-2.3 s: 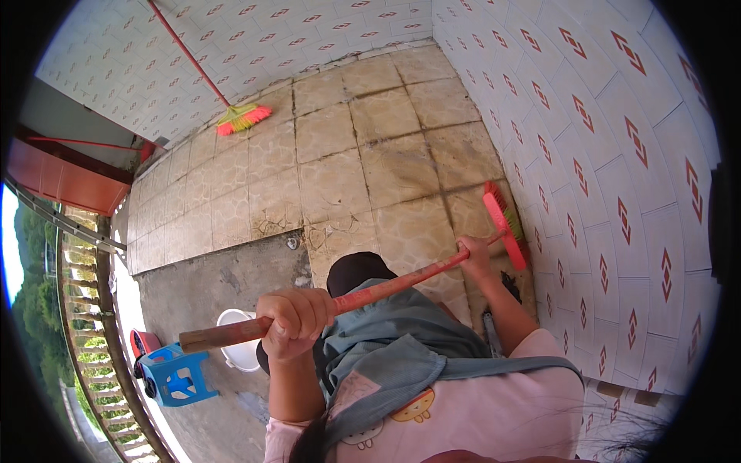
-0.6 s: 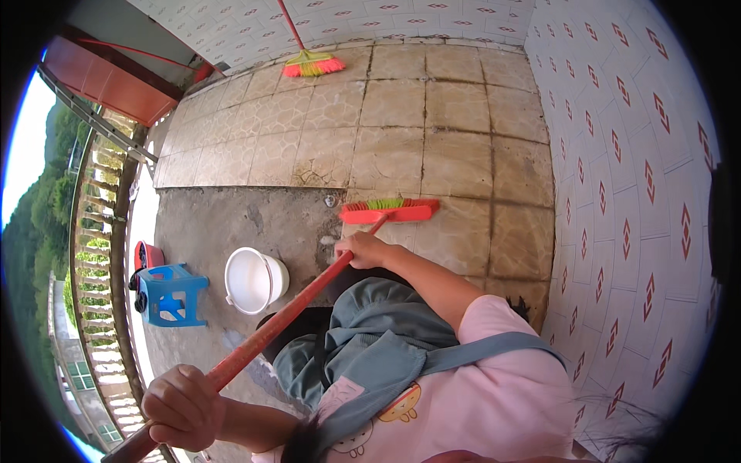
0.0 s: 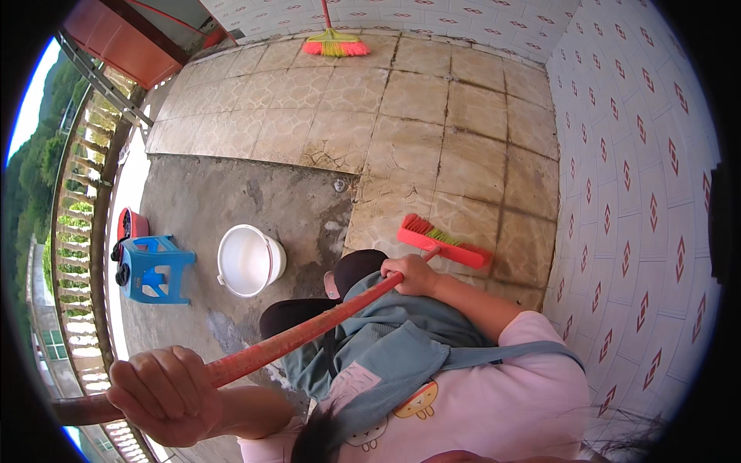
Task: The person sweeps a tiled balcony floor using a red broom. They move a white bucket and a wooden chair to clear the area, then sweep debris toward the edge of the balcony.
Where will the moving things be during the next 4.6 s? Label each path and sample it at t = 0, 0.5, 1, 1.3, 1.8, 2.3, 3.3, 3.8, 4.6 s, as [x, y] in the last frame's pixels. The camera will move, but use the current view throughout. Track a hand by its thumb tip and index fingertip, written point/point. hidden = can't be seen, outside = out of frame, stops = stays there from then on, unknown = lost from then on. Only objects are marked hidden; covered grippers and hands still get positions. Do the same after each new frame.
red broom with worn red handle: [365, 299] [297, 251] [387, 154] [365, 103] [460, 140] [384, 117] [380, 151] [408, 105] [371, 168]
left hand: [105, 384]/[150, 405] [77, 272]/[112, 313] [253, 255]/[246, 243] [295, 326]/[289, 314] [284, 327]/[283, 321] [285, 323]/[284, 318] [283, 322]/[282, 318] [284, 322]/[283, 318] [368, 246]/[340, 226]
right hand: [389, 278]/[388, 276] [352, 234]/[351, 233] [386, 195]/[384, 194] [341, 141]/[337, 142] [430, 175]/[428, 178] [353, 156]/[350, 158] [342, 193]/[342, 196] [396, 156]/[395, 158] [325, 229]/[316, 233]

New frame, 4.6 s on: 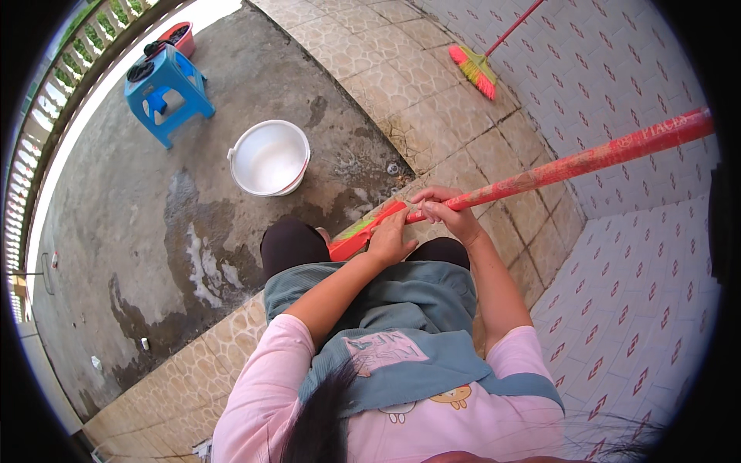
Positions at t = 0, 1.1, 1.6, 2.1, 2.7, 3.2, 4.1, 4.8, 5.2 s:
red broom with worn red handle: [486, 194] [495, 222] [503, 228] [499, 223] [512, 223] [512, 231] [494, 178] [484, 274] [504, 352]
left hand: [415, 241]/[407, 207] [469, 211]/[460, 214] [464, 224]/[458, 228] [456, 225]/[452, 227] [476, 209]/[473, 209] [471, 228]/[466, 227] [576, 111]/[558, 122] [569, 183]/[533, 209] [622, 395]/[576, 376]
right hand: [428, 205]/[415, 201] [551, 225]/[547, 222] [563, 213]/[560, 212] [572, 206]/[567, 200] [552, 220]/[548, 217] [569, 216]/[565, 210] [442, 175]/[466, 148] [451, 267]/[456, 264] [453, 331]/[461, 318]

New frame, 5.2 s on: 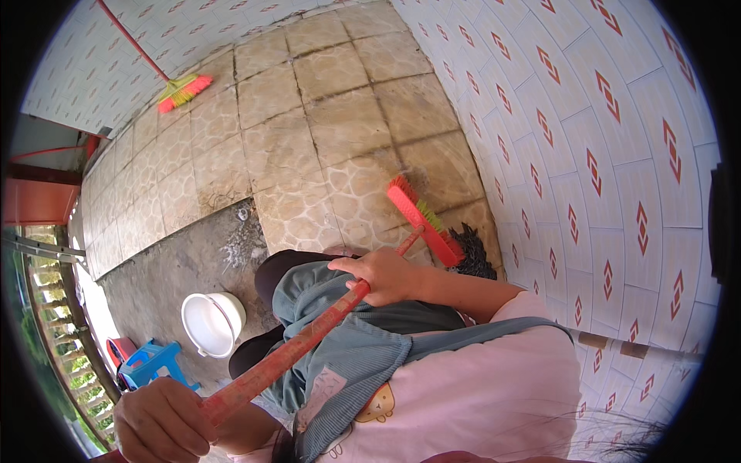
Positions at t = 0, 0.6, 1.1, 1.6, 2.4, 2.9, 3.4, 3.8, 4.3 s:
red broom with worn red handle: [342, 307] [321, 241] [359, 299] [364, 215] [383, 245] [312, 224] [230, 309] [257, 296] [236, 187]
left hand: outside [235, 379]/[241, 369] [147, 454]/[172, 441] [280, 364]/[282, 360] [271, 361]/[279, 360] [235, 388]/[248, 384] outside outside/[218, 459] [158, 414]/[124, 378]
right hand: [351, 286]/[339, 273] [342, 207]/[342, 203] [386, 271]/[385, 267] [381, 170]/[384, 164] [414, 207]/[416, 203] [333, 183]/[335, 177] [254, 272]/[253, 271] [292, 236]/[292, 234] [266, 191]/[262, 188]

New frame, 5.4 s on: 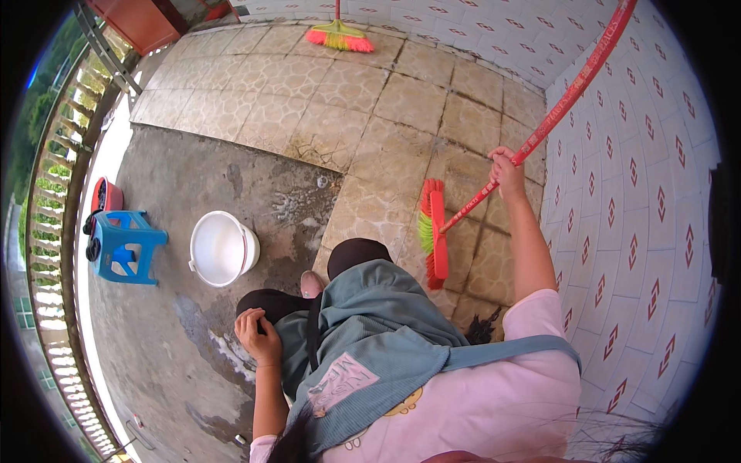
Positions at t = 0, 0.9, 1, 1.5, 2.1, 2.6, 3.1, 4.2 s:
red broom with worn red handle: [533, 141] [537, 128] [538, 134] [527, 123] [520, 140] [446, 139] [396, 112] [385, 178]
right hand: [495, 154]/[492, 156] [498, 136]/[496, 137] [498, 145]/[496, 146] [488, 143]/[486, 145] [486, 171]/[485, 174] [397, 185]/[390, 187] [387, 155]/[385, 158] [367, 148]/[361, 149]

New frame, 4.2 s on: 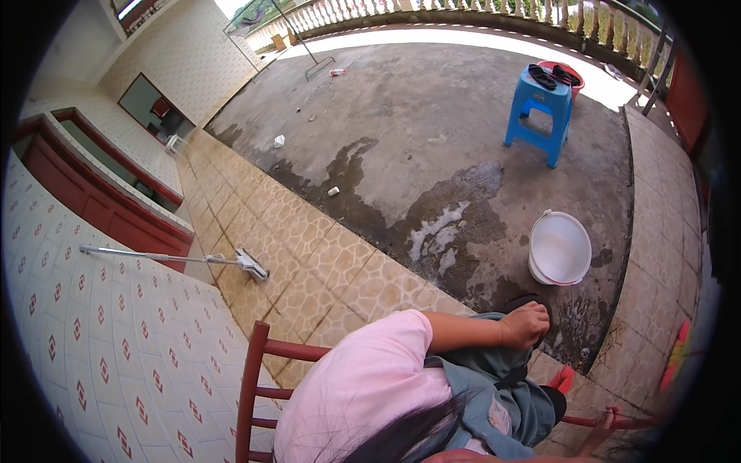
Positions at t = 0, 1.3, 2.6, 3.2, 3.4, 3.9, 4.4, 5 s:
red broom with worn red handle: [585, 422] outside [646, 408] [636, 423] [632, 384] [576, 403] [575, 416] [626, 401]
left hand: [534, 335]/[537, 333] [529, 328]/[534, 327] [532, 334]/[536, 333] [541, 345]/[558, 325] [568, 380]/[605, 332] [575, 429]/[566, 417] [553, 422]/[546, 421] [631, 349]/[612, 356]
right hand: [610, 410]/[611, 405] [603, 447]/[601, 447] [633, 394]/[628, 397] [626, 402]/[623, 402] [613, 386]/[614, 386] [567, 418]/[584, 413] [455, 442]/[459, 444] [435, 440]/[436, 443]

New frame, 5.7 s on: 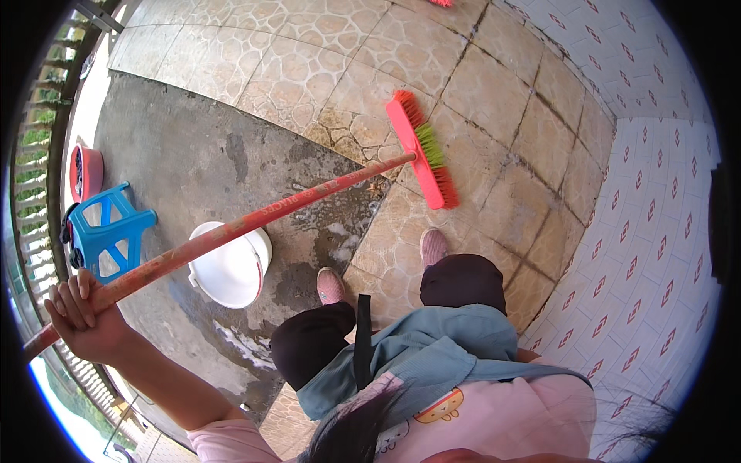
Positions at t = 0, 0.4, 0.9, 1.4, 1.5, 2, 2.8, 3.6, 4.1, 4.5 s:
red broom with worn red handle: [289, 204] [285, 272] [536, 381] [471, 319] [476, 330] [388, 258] [370, 71] [460, 87] [306, 46] [428, 67]
left hand: [52, 297]/[67, 322] [76, 374]/[102, 391] outside outside outside outside [324, 398]/[324, 397] stops
right hand: [488, 333]/[492, 325] [503, 288]/[507, 279] [493, 240]/[503, 220] [441, 206]/[445, 186] [442, 214]/[450, 207] [432, 234]/[439, 229] [351, 132]/[344, 137] [432, 144]/[430, 148] [280, 102]/[276, 108] [405, 126]/[406, 131]

